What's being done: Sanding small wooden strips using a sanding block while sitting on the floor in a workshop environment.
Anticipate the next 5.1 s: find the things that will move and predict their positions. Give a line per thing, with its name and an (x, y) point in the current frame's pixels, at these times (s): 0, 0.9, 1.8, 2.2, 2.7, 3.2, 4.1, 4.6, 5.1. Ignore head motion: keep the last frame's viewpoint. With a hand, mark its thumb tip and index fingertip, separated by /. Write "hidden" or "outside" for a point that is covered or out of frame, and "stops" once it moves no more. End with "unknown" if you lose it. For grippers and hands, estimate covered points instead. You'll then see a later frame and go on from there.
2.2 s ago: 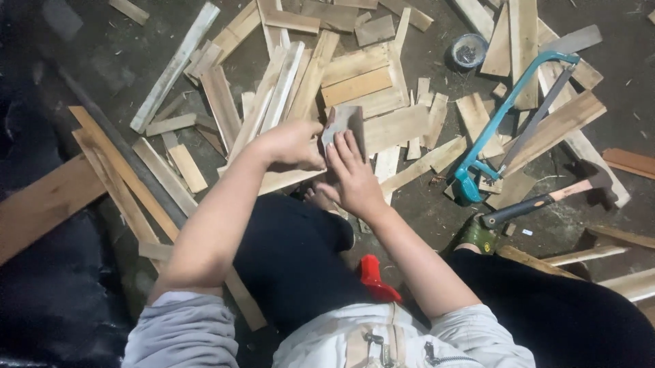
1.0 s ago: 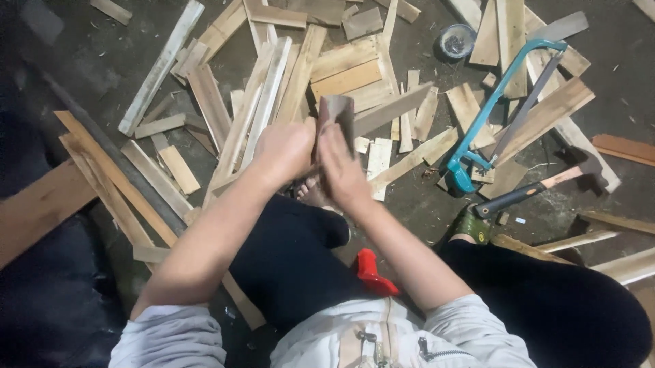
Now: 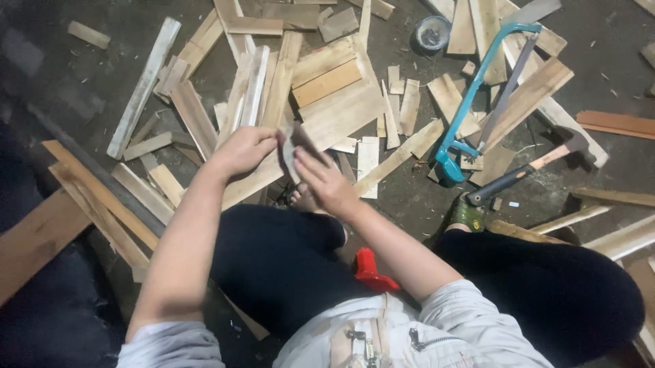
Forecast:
folded sandpaper: (298, 146) (393, 143) (373, 183) (373, 183) (373, 183) (373, 183) (380, 166) (372, 126) (417, 96)
long pale wooden strip: (287, 153) (270, 125) (256, 84) (204, 101) (234, 153) (245, 145) (255, 107) stops
wide brown wooden plank: (525, 104) (525, 104) (525, 104) (525, 104) (529, 109) (563, 84) (314, 123) (327, 138) (349, 119)
left hand: (274, 143)/(280, 145) (257, 132)/(256, 125) (242, 109)/(229, 98) (194, 112)/(185, 105) (213, 151)/(204, 141) (226, 152)/(220, 135) (283, 135)/(274, 119) (305, 151)/(299, 130) (299, 150)/(301, 116)
right hand: (309, 179)/(294, 160) (387, 162)/(395, 137) (308, 186)/(307, 182) (360, 156)/(359, 150) (504, 145)/(515, 150) (537, 126)/(541, 129) (366, 184)/(381, 176) (369, 144)/(373, 121) (404, 120)/(400, 87)

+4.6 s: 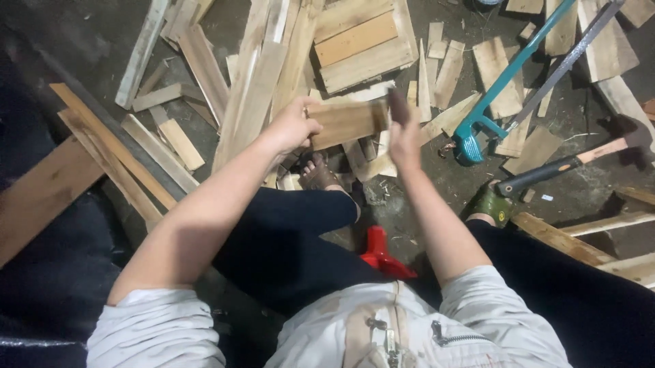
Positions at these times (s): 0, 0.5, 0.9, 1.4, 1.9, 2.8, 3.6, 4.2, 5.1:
folded sandpaper: (397, 105) (453, 74) (423, 64) (417, 49) (393, 61) (361, 97) (366, 85) (411, 71) (409, 75)
wide brown wooden plank: (346, 123) (374, 107) (364, 84) (358, 74) (381, 107) (335, 129) (365, 103) (354, 95) (358, 105)
left hand: (320, 129)/(315, 104) (313, 130)/(318, 91) (303, 113)/(305, 69) (284, 106)/(289, 64) (322, 126)/(332, 83) (302, 120)/(332, 110) (310, 89)/(315, 84) (289, 77)/(297, 74) (305, 92)/(312, 104)
right hand: (392, 126)/(399, 100) (434, 102)/(435, 63) (412, 93)/(397, 67) (406, 86)/(389, 60) (377, 93)/(366, 71) (365, 116)/(351, 91) (350, 117)/(343, 100) (399, 100)/(387, 70) (398, 98)/(393, 72)

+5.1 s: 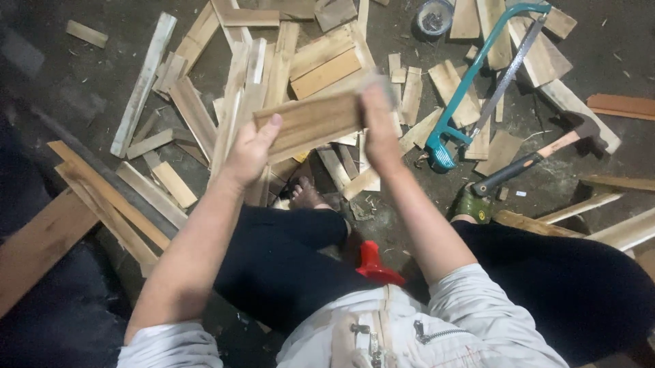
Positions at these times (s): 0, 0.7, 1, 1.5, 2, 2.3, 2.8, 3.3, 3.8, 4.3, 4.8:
folded sandpaper: (375, 92) (348, 95) (412, 94) (419, 96) (393, 91) (317, 117) (329, 121) (382, 101) (344, 106) (328, 122) (392, 143)
wide brown wooden plank: (319, 119) (308, 89) (319, 99) (326, 106) (309, 115) (320, 123) (327, 126) (298, 117) (301, 117) (308, 107) (256, 73)
left hand: (279, 116)/(288, 127) (234, 97)/(253, 91) (236, 101)/(248, 92) (268, 127)/(264, 101) (279, 123)/(267, 106) (295, 134)/(290, 125) (302, 121)/(301, 129) (244, 107)/(250, 104) (254, 105)/(259, 108) (259, 96)/(260, 97) (198, 103)/(202, 103)
right hand: (368, 113)/(359, 91) (342, 120)/(334, 98) (421, 107)/(424, 90) (422, 98)/(429, 87) (394, 102)/(397, 85) (323, 159)/(297, 135) (310, 151)/(305, 124) (375, 118)/(360, 103) (331, 139)/(321, 119) (318, 149)/(309, 127) (387, 140)/(398, 130)

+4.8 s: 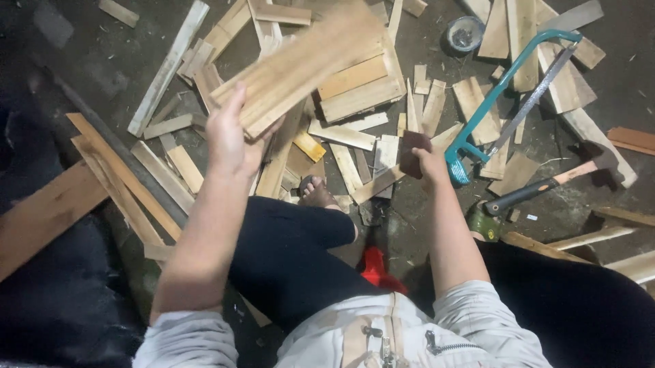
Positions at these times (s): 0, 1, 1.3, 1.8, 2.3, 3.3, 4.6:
folded sandpaper: (413, 152) (417, 110) (404, 112) (437, 182) (437, 132) (418, 145) (368, 141)
wide brown wooden plank: (299, 66) (352, 58) (360, 84) (386, 144) (371, 130) (371, 146) (365, 142)
small slatted wooden box: (358, 80) (358, 80) (373, 65) (396, 129) (393, 143) stops
left hand: (240, 88)/(241, 89) (309, 96)/(316, 101) (314, 111)/(316, 116) (338, 150)/(339, 147) (370, 116)/(349, 115) (341, 160)/(350, 143) (344, 151)/(335, 138)
right hand: (410, 149)/(421, 141) (416, 105)/(420, 89) (404, 107)/(406, 96) (448, 173)/(446, 168) (433, 140)/(436, 125) (397, 158)/(398, 133) (357, 162)/(355, 137)

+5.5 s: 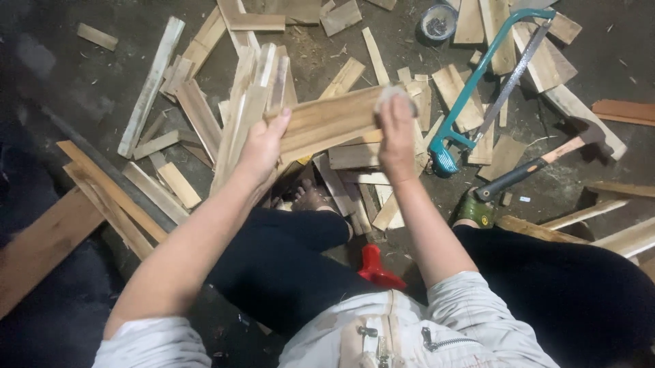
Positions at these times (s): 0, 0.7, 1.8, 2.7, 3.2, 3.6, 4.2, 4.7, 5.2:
folded sandpaper: (395, 102) (386, 97) (403, 99) (304, 136) (349, 110) (406, 91) (338, 121) (344, 153) (384, 142)
wide brown wooden plank: (336, 121) (324, 119) (335, 141) (329, 116) (332, 113) (326, 117) (339, 142) (320, 161) (360, 113)
left hand: (284, 111)/(291, 127) (270, 114)/(281, 117) (295, 149)/(299, 138) (272, 121)/(278, 113) (271, 121)/(279, 114) (274, 132)/(275, 118) (301, 157)/(305, 142) (313, 159)/(314, 134) (310, 167)/(292, 106)
right hand: (381, 123)/(377, 104) (372, 122)/(363, 100) (394, 123)/(388, 101) (305, 170)/(295, 146) (345, 138)/(342, 118) (395, 117)/(399, 93) (331, 155)/(329, 130) (333, 163)/(328, 150) (402, 115)/(401, 119)

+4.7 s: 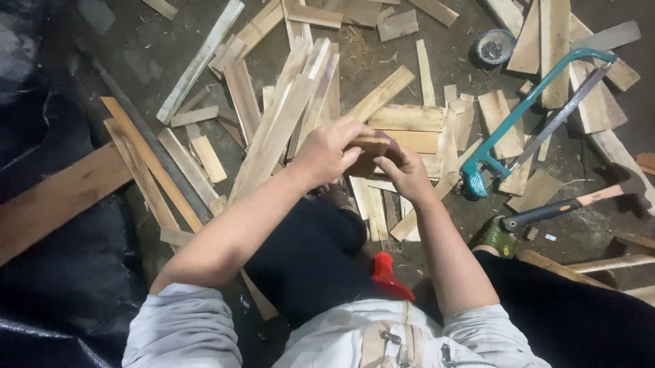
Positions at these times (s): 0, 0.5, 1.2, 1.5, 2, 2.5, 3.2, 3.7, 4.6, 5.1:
folded sandpaper: (390, 150) (429, 148) (360, 135) (374, 135) (468, 145) (349, 143) (414, 120) (405, 125) (382, 187) (382, 187)
wide brown wooden plank: (366, 153) (414, 114) (361, 138) (365, 143) (350, 109) (347, 153) (350, 166) (349, 151) (321, 95) (309, 98)
left hand: (362, 150)/(370, 125) (354, 158)/(352, 94) (331, 166)/(336, 119) (333, 170)/(338, 120) (325, 157)/(316, 113) (328, 170)/(349, 144) (329, 184)/(345, 152) (332, 172)/(344, 139) (303, 111)/(304, 105) (295, 109)/(297, 99)
right hand: (377, 158)/(375, 145) (454, 123)/(450, 128) (364, 163)/(362, 140) (378, 158)/(376, 135) (471, 143)/(475, 141) (357, 167)/(340, 150) (403, 141)/(395, 119) (400, 148)/(392, 127) (401, 180)/(418, 159) (432, 175)/(448, 168)

